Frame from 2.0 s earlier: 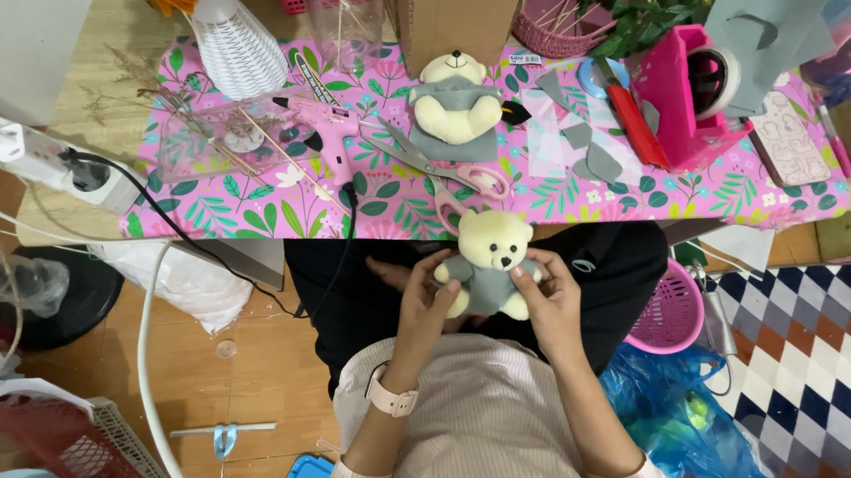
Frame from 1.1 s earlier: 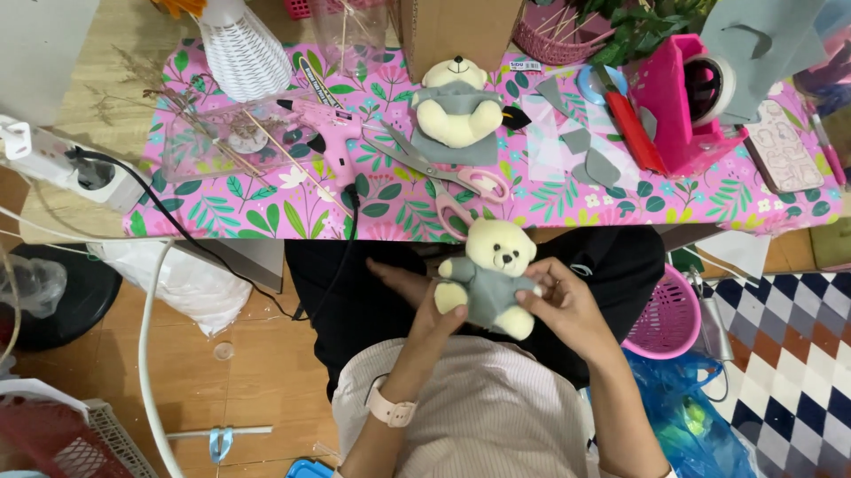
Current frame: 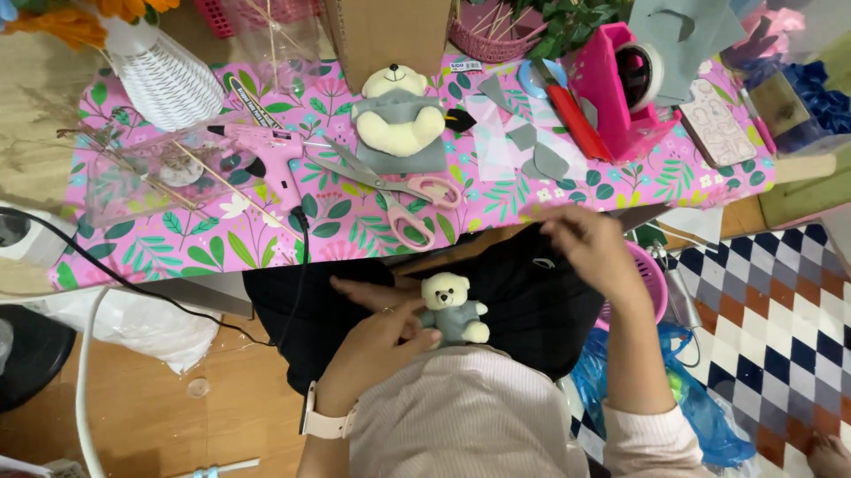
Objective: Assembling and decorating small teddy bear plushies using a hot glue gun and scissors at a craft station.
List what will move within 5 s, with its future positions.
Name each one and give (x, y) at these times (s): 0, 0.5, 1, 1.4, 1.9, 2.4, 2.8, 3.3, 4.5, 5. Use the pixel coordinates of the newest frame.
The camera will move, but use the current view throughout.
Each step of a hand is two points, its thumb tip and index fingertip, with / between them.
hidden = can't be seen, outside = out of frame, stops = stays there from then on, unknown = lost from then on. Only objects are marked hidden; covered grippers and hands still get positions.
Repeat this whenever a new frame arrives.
small grey fabric piece: (523, 135) (527, 139) (518, 135) (480, 230) (455, 294) (455, 293) (455, 317) (450, 313) (421, 306) (408, 294)
left hand: (438, 336)/(433, 305) (468, 347)/(481, 312) (458, 336)/(471, 308) (446, 277)/(443, 245) (450, 304)/(445, 304) (451, 302)/(445, 301) (460, 320)/(454, 311) (456, 317)/(457, 309) (424, 302)/(427, 308) (404, 295)/(417, 290)
right hand: (554, 226)/(538, 215) (532, 138)/(538, 126) (530, 142)/(522, 135) (487, 231)/(494, 197) (469, 304)/(463, 288) (467, 304)/(467, 282) (477, 300)/(477, 302) (475, 295)/(476, 300) (434, 219)/(426, 186) (404, 226)/(406, 173)

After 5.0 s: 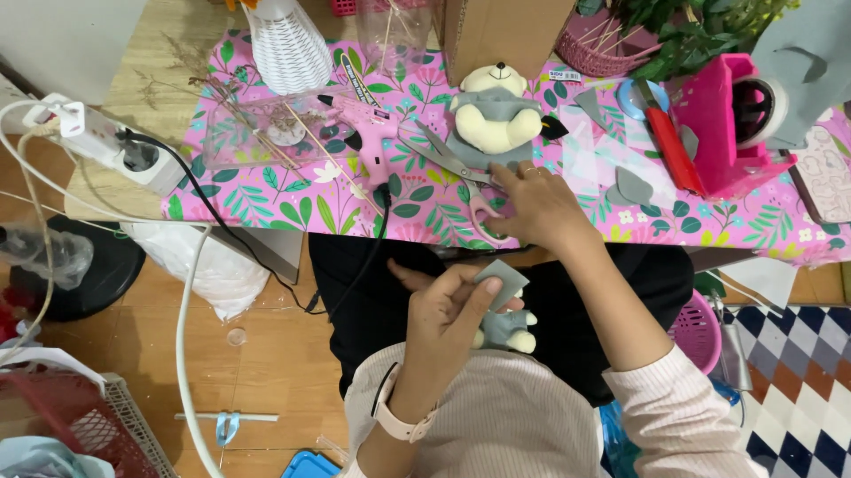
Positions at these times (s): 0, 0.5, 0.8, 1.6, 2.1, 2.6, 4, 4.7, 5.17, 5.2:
pink-handled scissors: (468, 175) (530, 227) (562, 311) (568, 318) (589, 298) (596, 280) (592, 274) (509, 300) (515, 294) (515, 294)
small grey fabric piece: (501, 283) (481, 275) (485, 277) (495, 281) (516, 250) (525, 237) (500, 237) (468, 232) stops
left hand: (495, 283)/(503, 282) (484, 273)/(492, 273) (480, 283)/(486, 279) (490, 288)/(494, 292) (517, 248)/(529, 247) (529, 225)/(536, 236) (497, 229)/(498, 230) (470, 233)/(467, 229) (477, 234)/(474, 230) (477, 234)/(474, 229)
right hand: (482, 220)/(491, 170) (559, 272)/(539, 215) (605, 386)/(569, 304) (593, 360)/(574, 321) (595, 348)/(587, 295) (598, 313)/(588, 279) (608, 315)/(574, 283) (502, 343)/(510, 295) (512, 344)/(520, 293) (513, 344)/(520, 293)

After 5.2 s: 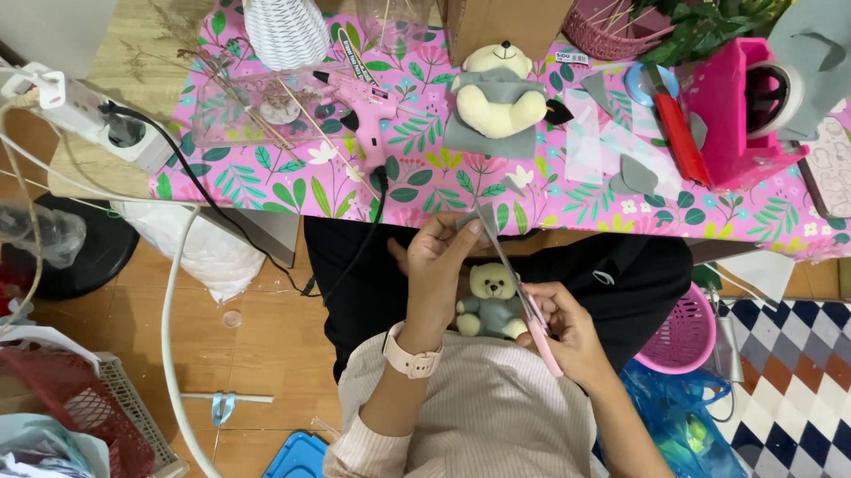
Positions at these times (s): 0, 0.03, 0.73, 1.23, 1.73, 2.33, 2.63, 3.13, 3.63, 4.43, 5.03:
pink-handled scissors: (519, 287) (519, 287) (519, 287) (519, 286) (520, 283) (520, 272) (519, 260) (613, 206) (597, 180) stops
small grey fabric piece: (479, 222) (479, 222) (479, 221) (480, 220) (481, 216) (482, 208) (481, 202) (468, 267) (463, 230) (445, 162) (449, 163)
left hand: (482, 223)/(478, 219) (482, 223)/(478, 219) (482, 221)/(479, 218) (481, 221)/(479, 218) (481, 216)/(478, 217) (486, 204)/(482, 206) (481, 197)/(481, 198) (471, 270)/(474, 268) (466, 226)/(462, 215) (445, 165)/(442, 170) (482, 295)/(472, 293)
right hand: (513, 336)/(522, 285) (514, 336)/(523, 284) (515, 333)/(521, 283) (515, 330)/(522, 284) (516, 326)/(522, 283) (519, 309)/(524, 275) (517, 288)/(519, 264) (601, 254)/(610, 220) (620, 212)/(622, 183) (463, 287)/(457, 285) (503, 289)/(502, 279)

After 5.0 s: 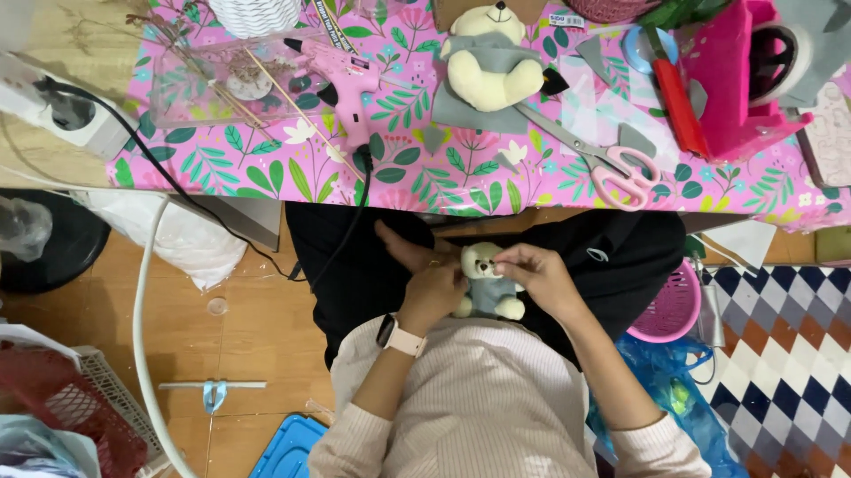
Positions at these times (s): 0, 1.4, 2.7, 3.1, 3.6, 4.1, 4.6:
cream teddy bear in grey shirt: (487, 281) (533, 279) (537, 271) (532, 269) stops
left hand: (472, 276)/(462, 273) (530, 296)/(517, 254) (523, 287)/(516, 245) (513, 284)/(495, 236) (501, 282)/(496, 242) (498, 280)/(497, 242) (499, 275)/(496, 236)
right hand: (494, 269)/(492, 259) (554, 306)/(558, 290) (548, 286)/(552, 287) (543, 291)/(550, 285) (534, 285)/(543, 291) (539, 285)/(560, 279) (536, 291)/(548, 289)

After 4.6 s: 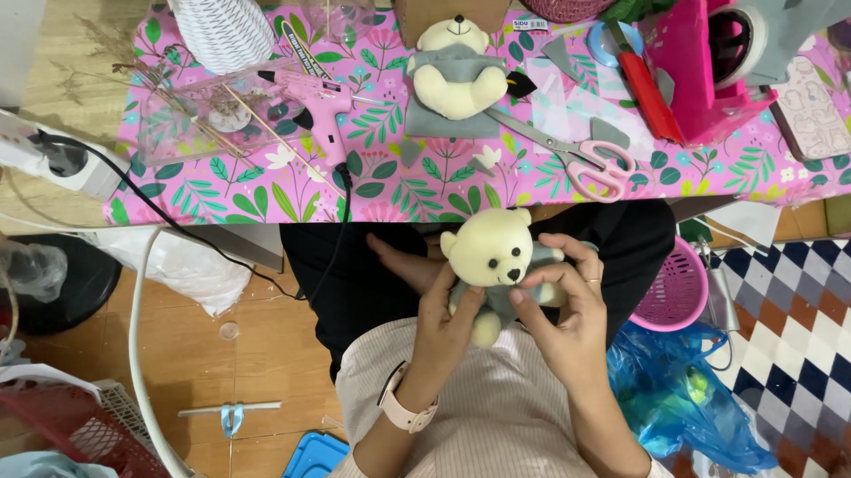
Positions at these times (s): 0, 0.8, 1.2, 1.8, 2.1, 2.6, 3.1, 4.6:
cream teddy bear in grey shirt: (499, 271) (494, 273) (486, 280) (389, 169) (358, 132) (383, 119) (397, 107) (300, 160)
pink hot glue gun: (319, 100) (319, 100) (319, 100) (319, 100) (319, 100) (319, 100) (319, 100) (278, 93)
left hand: (476, 279)/(472, 241) (475, 281)/(470, 242) (468, 280)/(468, 246) (378, 175)/(370, 173) (367, 157)/(348, 134) (386, 138)/(377, 130) (401, 120)/(388, 124) (200, 232)/(207, 229)
right hand: (512, 292)/(524, 289) (502, 285)/(525, 282) (495, 296)/(526, 265) (443, 175)/(453, 161) (418, 137)/(425, 127) (439, 136)/(443, 120) (443, 130)/(446, 113) (282, 172)/(290, 134)

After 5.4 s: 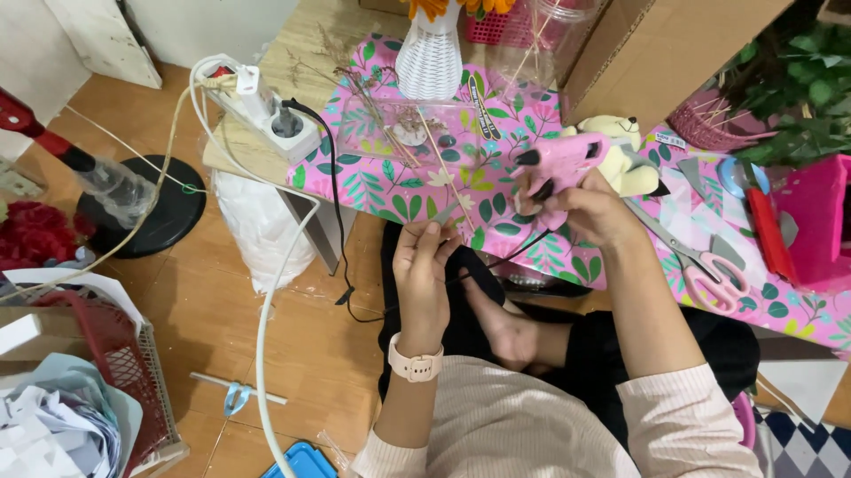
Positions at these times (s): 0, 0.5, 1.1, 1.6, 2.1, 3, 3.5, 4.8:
pink hot glue gun: (565, 161) (621, 236) (608, 276) (618, 280) (614, 284) (532, 249) (452, 137) (466, 136)
small grey fabric piece: (448, 230) (479, 224) (536, 228) (544, 236) (544, 238) (443, 238) (397, 244) (515, 257)
left hand: (434, 225)/(436, 228) (471, 229)/(474, 230) (530, 233)/(529, 235) (544, 239)/(541, 240) (546, 245)/(545, 243) (431, 248)/(437, 252) (384, 255)/(391, 264) (507, 264)/(507, 274)
right hand: (544, 204)/(524, 166) (583, 270)/(577, 249) (573, 308)/(575, 312) (585, 296)/(590, 300) (586, 306)/(585, 300) (512, 287)/(517, 295) (446, 149)/(461, 148) (643, 245)/(647, 248)

